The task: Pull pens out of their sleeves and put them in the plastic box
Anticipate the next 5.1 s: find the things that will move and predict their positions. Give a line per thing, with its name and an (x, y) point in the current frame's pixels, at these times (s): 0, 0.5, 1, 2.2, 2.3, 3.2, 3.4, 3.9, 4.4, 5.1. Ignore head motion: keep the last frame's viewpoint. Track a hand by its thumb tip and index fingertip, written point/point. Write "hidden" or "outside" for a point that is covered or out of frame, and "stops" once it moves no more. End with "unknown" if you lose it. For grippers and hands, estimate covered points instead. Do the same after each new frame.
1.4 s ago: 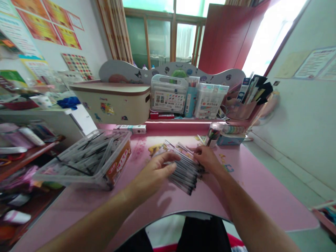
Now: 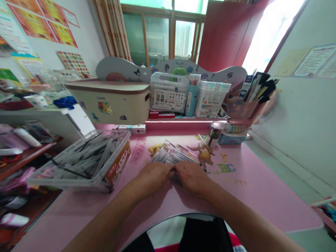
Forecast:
left hand: (172, 172)/(172, 176) (172, 174)/(174, 174) (171, 167)/(172, 169) (169, 152)/(167, 150) (169, 153)/(168, 150) (170, 153)/(169, 151) (169, 153)/(168, 150) (169, 153)/(169, 151) (169, 152)/(168, 151) (171, 151)/(172, 155)
right hand: (176, 175)/(176, 174) (174, 175)/(172, 172) (178, 172)/(177, 148) (185, 152)/(185, 163) (181, 157)/(184, 160) (187, 152)/(184, 154) (183, 154)/(185, 160) (183, 155)/(187, 159) (184, 158)/(186, 161) (179, 161)/(183, 164)

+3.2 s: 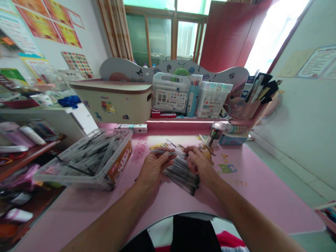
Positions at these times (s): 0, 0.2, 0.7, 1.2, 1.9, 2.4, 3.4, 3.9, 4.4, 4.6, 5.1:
translucent gel pen: (168, 153) (169, 153) (169, 153) (166, 152) (167, 155) (173, 173) (104, 125) (101, 152) hidden hidden hidden
left hand: (171, 153)/(169, 150) (170, 153)/(169, 150) (170, 153)/(169, 150) (169, 151)/(169, 150) (172, 151)/(172, 154) (176, 165)/(179, 158) (119, 132)/(117, 126) (109, 139)/(110, 132) (145, 142)/(149, 134) (179, 162)/(182, 155) (174, 163)/(174, 161)
right hand: (187, 152)/(185, 154) (184, 154)/(186, 160) (184, 154)/(187, 158) (184, 158)/(187, 161) (180, 160)/(184, 163) (185, 162)/(180, 158) (190, 158)/(187, 149) (189, 161)/(185, 152) (194, 149)/(192, 147) (195, 155)/(192, 156) (196, 160)/(194, 162)

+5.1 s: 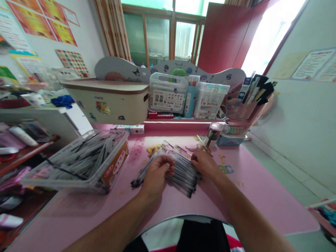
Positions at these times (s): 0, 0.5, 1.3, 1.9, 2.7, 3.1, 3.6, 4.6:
translucent gel pen: hidden (177, 158) (167, 158) (166, 159) (165, 181) (164, 161) (165, 158) (165, 158)
left hand: (172, 165)/(171, 162) (172, 166)/(179, 157) (170, 155)/(169, 157) (173, 160)/(173, 162) (178, 166)/(178, 165) (175, 166)/(175, 154) (167, 156)/(170, 155) (168, 156)/(170, 155)

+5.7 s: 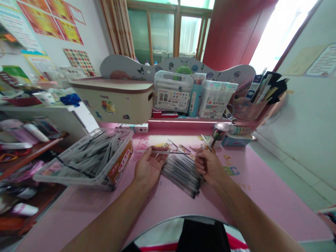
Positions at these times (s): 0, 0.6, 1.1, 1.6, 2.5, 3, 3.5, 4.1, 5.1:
translucent gel pen: (160, 153) (166, 169) (173, 177) (171, 172) (108, 147) hidden hidden hidden hidden
thin black pen refill: (180, 153) (172, 167) (173, 188) (171, 185) hidden hidden hidden hidden hidden
left hand: (153, 147)/(156, 149) (165, 153)/(167, 158) (178, 168)/(181, 160) (177, 167)/(177, 160) (108, 141)/(105, 134) (100, 135)/(100, 127) (142, 148)/(141, 131) (181, 160)/(184, 159) (177, 166)/(182, 157)
right hand: (197, 154)/(200, 155) (185, 159)/(188, 161) (202, 148)/(186, 154) (208, 148)/(191, 148) (199, 148)/(195, 147) (199, 148)/(195, 146) (198, 148)/(197, 150) (200, 161)/(198, 164) (191, 165)/(193, 167)

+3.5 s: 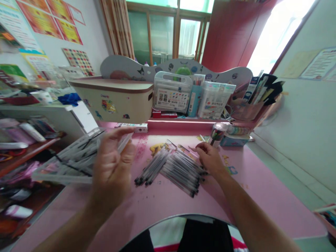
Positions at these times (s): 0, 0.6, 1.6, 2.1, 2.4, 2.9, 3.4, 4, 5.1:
translucent gel pen: hidden hidden (179, 152) (160, 149) (170, 156) (169, 156) (169, 156) (169, 160) (168, 153)
left hand: (142, 146)/(141, 130) (180, 159)/(183, 158) (176, 165)/(181, 157) (173, 154)/(175, 154) (179, 160)/(179, 159) (177, 158)/(178, 163) (178, 157)/(177, 165) (171, 149)/(171, 157) (174, 152)/(176, 152)
right hand: (197, 148)/(196, 150) (198, 161)/(196, 164) (190, 164)/(192, 167) (188, 155)/(184, 152) (181, 168)/(175, 165) (180, 165)/(176, 169) (179, 166)/(173, 170) (187, 155)/(183, 150) unknown

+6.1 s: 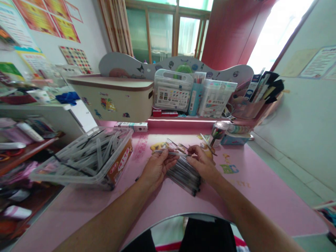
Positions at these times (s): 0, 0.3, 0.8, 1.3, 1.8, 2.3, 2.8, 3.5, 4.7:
translucent gel pen: (167, 153) (168, 153) (165, 150) (157, 148) (169, 169) (177, 175) (169, 166) (65, 126) hidden
thin black pen refill: hidden hidden (181, 152) (188, 145) (175, 166) (177, 184) (172, 183) (56, 131) hidden
left hand: (168, 151)/(172, 151) (168, 150)/(172, 151) (163, 146)/(167, 148) (148, 144)/(152, 144) (168, 152)/(169, 155) (180, 168)/(180, 159) (174, 158)/(175, 156) (90, 127)/(90, 128) (102, 132)/(91, 115)
right hand: (187, 156)/(188, 156) (186, 156)/(188, 160) (191, 155)/(194, 154) (197, 148)/(203, 154) (185, 161)/(185, 159) (195, 149)/(179, 153) (203, 144)/(191, 146) (197, 147)/(190, 149) (195, 159)/(193, 162)

